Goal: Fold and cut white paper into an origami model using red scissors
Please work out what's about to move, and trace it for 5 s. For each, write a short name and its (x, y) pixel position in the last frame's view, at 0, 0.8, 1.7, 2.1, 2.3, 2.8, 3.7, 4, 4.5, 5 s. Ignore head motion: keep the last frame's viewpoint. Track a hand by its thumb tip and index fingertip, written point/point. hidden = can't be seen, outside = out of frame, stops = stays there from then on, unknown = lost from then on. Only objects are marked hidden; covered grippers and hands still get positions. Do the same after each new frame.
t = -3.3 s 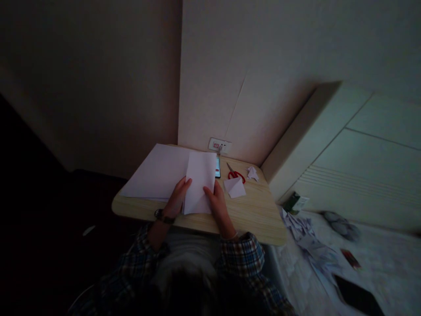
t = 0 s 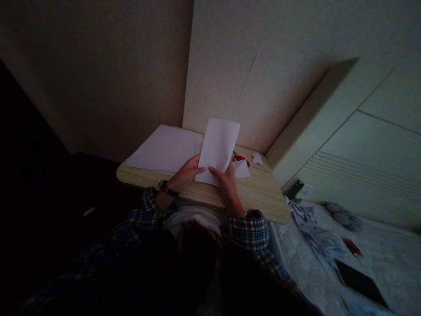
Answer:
white rectangular creased paper sheet: (217, 152) (220, 143) (210, 137) (216, 143) (215, 143) (210, 150) (210, 153) (213, 158) (211, 159) (211, 161)
left hand: (210, 171)/(213, 157) (210, 169)/(205, 171) (198, 162)/(195, 168) (202, 165)/(199, 170) (202, 162)/(199, 168) (202, 161)/(202, 163) (199, 157)/(197, 163) (199, 158)/(199, 164) stops
right hand: (211, 167)/(218, 156) (222, 163)/(221, 162) (215, 165)/(214, 174) (218, 165)/(221, 172) (218, 165)/(221, 172) (213, 169)/(211, 169) (217, 167)/(216, 174) (221, 165)/(219, 172) stops

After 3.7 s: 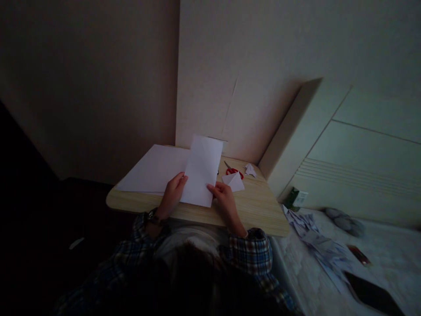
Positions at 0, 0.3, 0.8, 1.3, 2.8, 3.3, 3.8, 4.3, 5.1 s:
white rectangular creased paper sheet: (201, 170) (204, 175) (203, 177) (202, 179) (201, 189) (203, 190) (203, 192) (204, 194) (205, 198)
left hand: (189, 176)/(189, 181) (190, 177)/(191, 183) (191, 178)/(192, 184) (192, 179)/(194, 184) (193, 180)/(196, 184) (195, 181)/(198, 184) (195, 182)/(198, 186) (197, 183)/(199, 187) (198, 185)/(199, 192)
right hand: (209, 185)/(209, 191) (212, 182)/(212, 189) (215, 181)/(212, 187) (213, 181)/(211, 188) (216, 180)/(215, 185) (220, 179)/(218, 184) (224, 178)/(220, 185) (225, 178)/(223, 186) (230, 178)/(226, 185)

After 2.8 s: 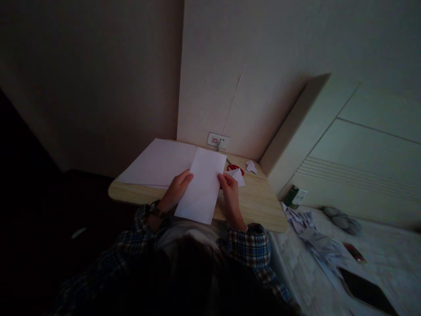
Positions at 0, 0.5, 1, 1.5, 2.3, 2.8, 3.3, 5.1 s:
white rectangular creased paper sheet: (202, 183) (204, 184) (204, 187) (205, 188) (206, 192) stops
left hand: (195, 174)/(197, 179) (196, 176)/(199, 179) (197, 176)/(199, 180) (198, 177)/(200, 182) (200, 180)/(200, 186) (200, 180)/(200, 186) (201, 180)/(202, 186) (202, 182)/(203, 188)
right hand: (218, 175)/(216, 180) (222, 174)/(220, 179) (225, 173)/(222, 180) (227, 173)/(224, 181) (231, 173)/(227, 180) (233, 173)/(227, 181) (233, 172)/(229, 177) (239, 173)/(232, 173)

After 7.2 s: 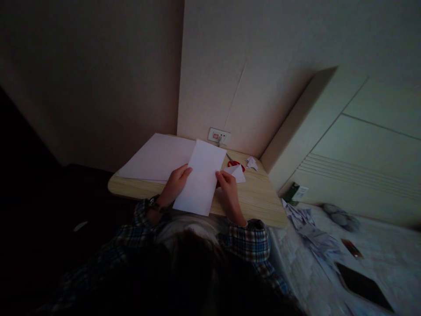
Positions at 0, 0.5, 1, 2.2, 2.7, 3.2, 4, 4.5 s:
white rectangular creased paper sheet: (201, 176) (213, 170) (204, 162) (202, 163) (201, 164) (198, 166) (201, 171) (203, 173)
left hand: (194, 169)/(195, 174) (188, 164)/(190, 162) (199, 173)/(201, 163) (194, 168)/(190, 163) (196, 171)/(191, 161) (191, 165)/(188, 163) (191, 166)/(188, 172) (194, 169)/(191, 174)
right hand: (217, 171)/(215, 180) (231, 169)/(227, 180) (215, 173)/(205, 171) (212, 173)/(209, 175) (213, 173)/(213, 181) (208, 176)/(205, 179) (213, 173)/(212, 179) (217, 172)/(214, 177)

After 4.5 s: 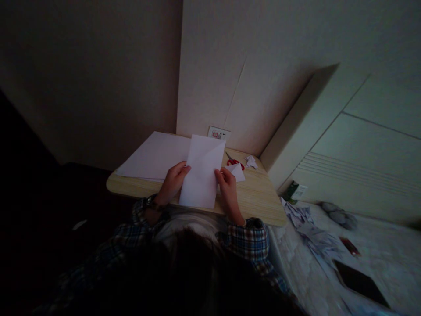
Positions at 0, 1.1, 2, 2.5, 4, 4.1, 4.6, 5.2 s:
white rectangular creased paper sheet: (202, 171) (204, 170) (206, 168) (207, 168) (211, 167) (211, 167) (211, 167) (215, 165)
right hand: (216, 170)/(213, 175) (217, 170)/(215, 175) (218, 170)/(218, 177) (220, 169)/(219, 177) (224, 169)/(223, 177) (224, 169)/(224, 177) (225, 169)/(226, 179) (227, 168)/(229, 180)

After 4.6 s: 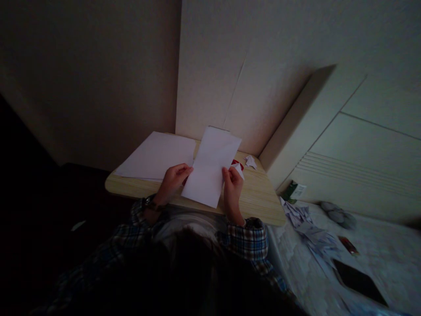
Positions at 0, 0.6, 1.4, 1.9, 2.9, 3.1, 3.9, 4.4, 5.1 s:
white rectangular creased paper sheet: (210, 167) (214, 165) (216, 165) (217, 164) (218, 164) (218, 164) (226, 163) (229, 162) (226, 157)
right hand: (225, 169)/(225, 178) (227, 168)/(228, 179) (229, 168)/(227, 177) (229, 168)/(226, 175) (231, 168)/(228, 174) (232, 169)/(228, 175) (237, 169)/(233, 175) (240, 170)/(237, 179) (234, 168)/(230, 175)

